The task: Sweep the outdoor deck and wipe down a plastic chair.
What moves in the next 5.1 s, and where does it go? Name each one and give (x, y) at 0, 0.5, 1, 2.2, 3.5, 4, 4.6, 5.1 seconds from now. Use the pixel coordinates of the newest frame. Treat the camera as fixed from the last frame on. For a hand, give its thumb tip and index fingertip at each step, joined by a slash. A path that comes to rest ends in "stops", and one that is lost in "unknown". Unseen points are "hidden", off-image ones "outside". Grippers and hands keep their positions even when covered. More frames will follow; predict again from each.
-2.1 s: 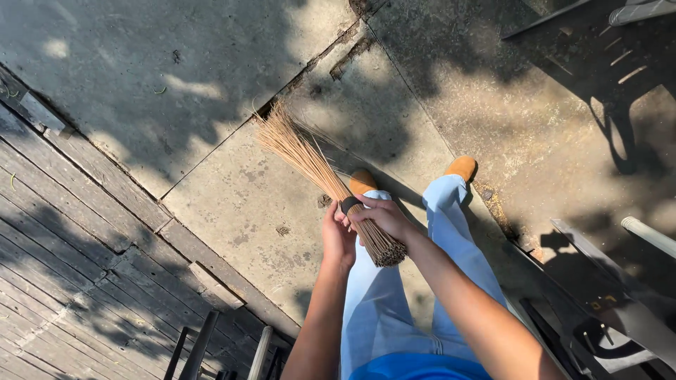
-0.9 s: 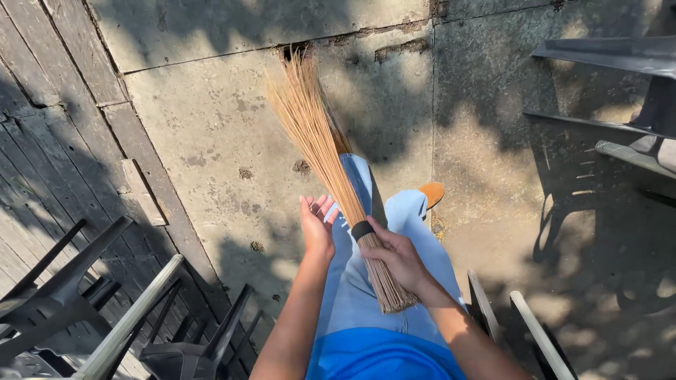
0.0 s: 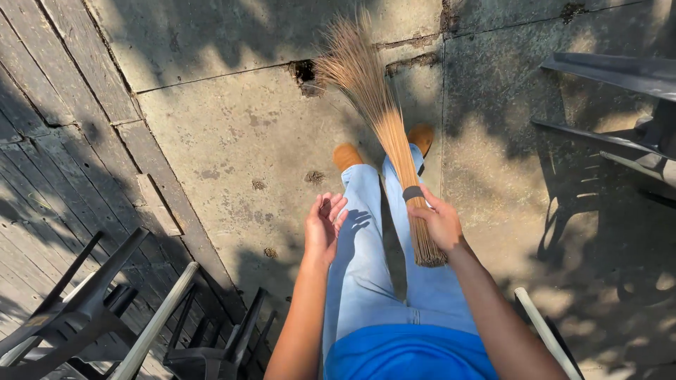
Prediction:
stick broom with black band: (393, 142) (392, 109) (553, 178) (504, 172) outside outside outside outside
left hand: (317, 195)/(330, 194) (387, 167)/(397, 169) (454, 170)/(452, 168) (460, 144)/(451, 151) (634, 297)/(614, 278) outside/(658, 286) outside/(652, 361) outside
right hand: (409, 211)/(420, 187) (407, 177)/(408, 145) (563, 271)/(561, 229) (494, 227)/(488, 211) (671, 370)/(666, 349) outside outside outside

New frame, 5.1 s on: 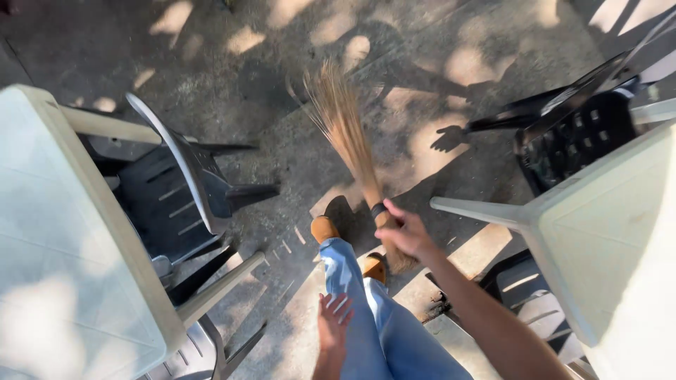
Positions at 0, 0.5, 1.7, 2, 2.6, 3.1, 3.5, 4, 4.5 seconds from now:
stick broom with black band: (361, 169) (377, 216) (473, 52) (457, 69) outside outside outside outside outside
left hand: (319, 298)/(333, 293) (316, 245)/(331, 242) outside/(418, 1) outside outside outside outside outside outside
right hand: (379, 237)/(386, 199) (400, 287)/(391, 270) (442, 73)/(453, 81) (426, 58)/(417, 75) outside outside outside outside outside

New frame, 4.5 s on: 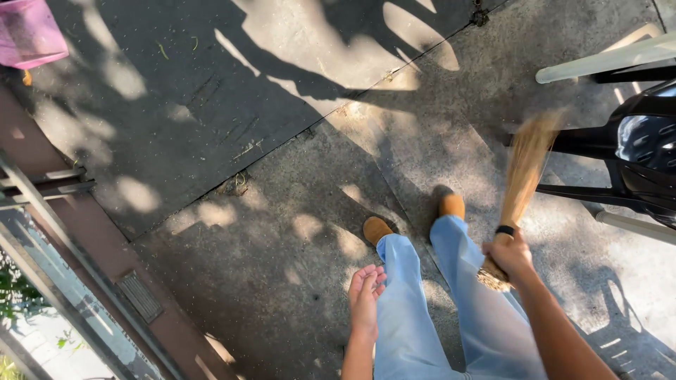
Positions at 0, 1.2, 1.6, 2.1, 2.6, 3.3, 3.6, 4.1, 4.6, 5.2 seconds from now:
stick broom with black band: (518, 195) outside outside outside outside outside outside outside outside outside
left hand: (373, 275)/(376, 267) (511, 75)/(503, 77) outside outside outside outside outside outside outside outside
right hand: (488, 251)/(503, 232) (543, 43)/(520, 28) outside outside outside outside outside outside outside outside

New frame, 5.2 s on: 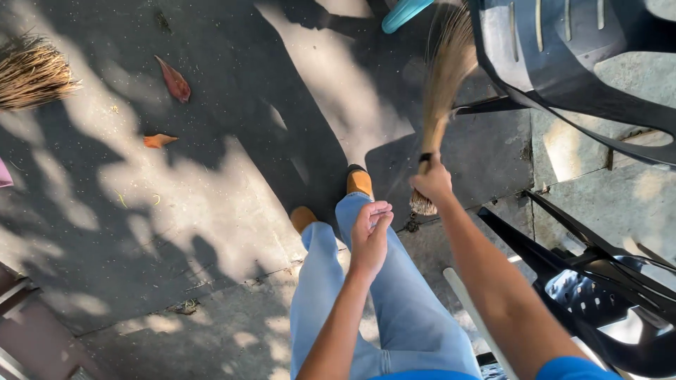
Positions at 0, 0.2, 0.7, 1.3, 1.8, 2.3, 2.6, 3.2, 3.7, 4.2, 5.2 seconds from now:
stick broom with black band: (436, 116) (337, 147) (262, 110) (261, 148) (287, 75) (202, 135) (54, 177) outside (48, 39) outside outside
small orange leaf: (158, 140) (158, 140) (158, 140) (158, 140) (158, 140) (158, 140) outside (71, 300) stops
large reddish leaf: (174, 80) (174, 80) (174, 80) (174, 80) (174, 80) (174, 80) (174, 80) outside outside stops
left hand: (391, 214)/(388, 205) (346, 220)/(339, 212) (191, 226)/(187, 217) (163, 204)/(167, 193) (237, 139)/(234, 138) (214, 156)/(206, 153) (117, 210)/(108, 208) (57, 292)/(54, 290) outside outside outside
right hand: (411, 186)/(425, 156) (347, 221)/(354, 178) (310, 198)/(308, 157) (270, 254)/(295, 199) (340, 161)/(331, 106) (253, 198)/(255, 185) (147, 230)/(129, 194) (31, 272)/(44, 231) (91, 168)/(109, 105) outside/(11, 35) outside

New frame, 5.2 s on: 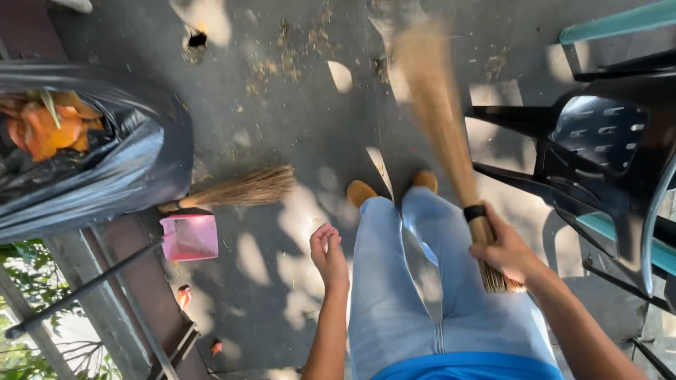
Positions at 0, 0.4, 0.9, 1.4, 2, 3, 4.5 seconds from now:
stick broom with black band: (456, 164) (355, 118) outside outside outside outside outside
left hand: (336, 230)/(329, 226) (357, 167)/(352, 162) (402, 47)/(398, 40) (328, 18)/(323, 24) outside outside (173, 64)/(175, 65)
right hand: (463, 251)/(479, 203) (399, 188)/(389, 154) (492, 89)/(519, 51) (361, 63)/(362, 39) outside outside (207, 0)/outside

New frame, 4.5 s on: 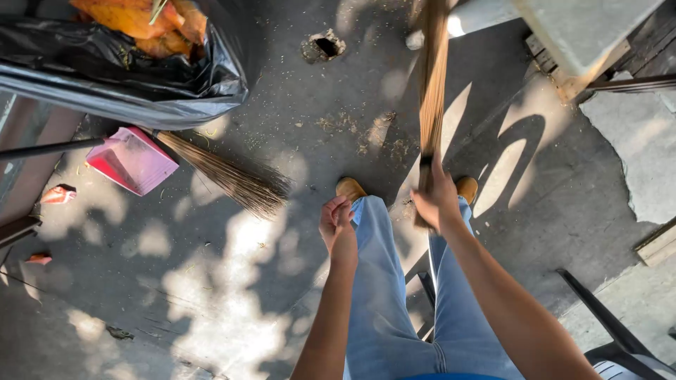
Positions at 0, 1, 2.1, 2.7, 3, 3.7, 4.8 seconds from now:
stick broom with black band: (432, 106) (328, 76) (403, 40) (382, 139) (350, 192) (318, 218) (435, 242)
left hand: (348, 206)/(345, 198) (338, 199)/(336, 192) (355, 146)/(353, 144) (328, 246)/(329, 244) (324, 280)/(323, 275) (341, 284)/(343, 280) (459, 327)/(460, 322)
right hand: (410, 193)/(437, 152) (397, 147)/(374, 113) (378, 146)/(393, 116) (386, 234)/(392, 195) (393, 292)/(386, 236) (415, 255)/(381, 219) (496, 237)/(470, 221)

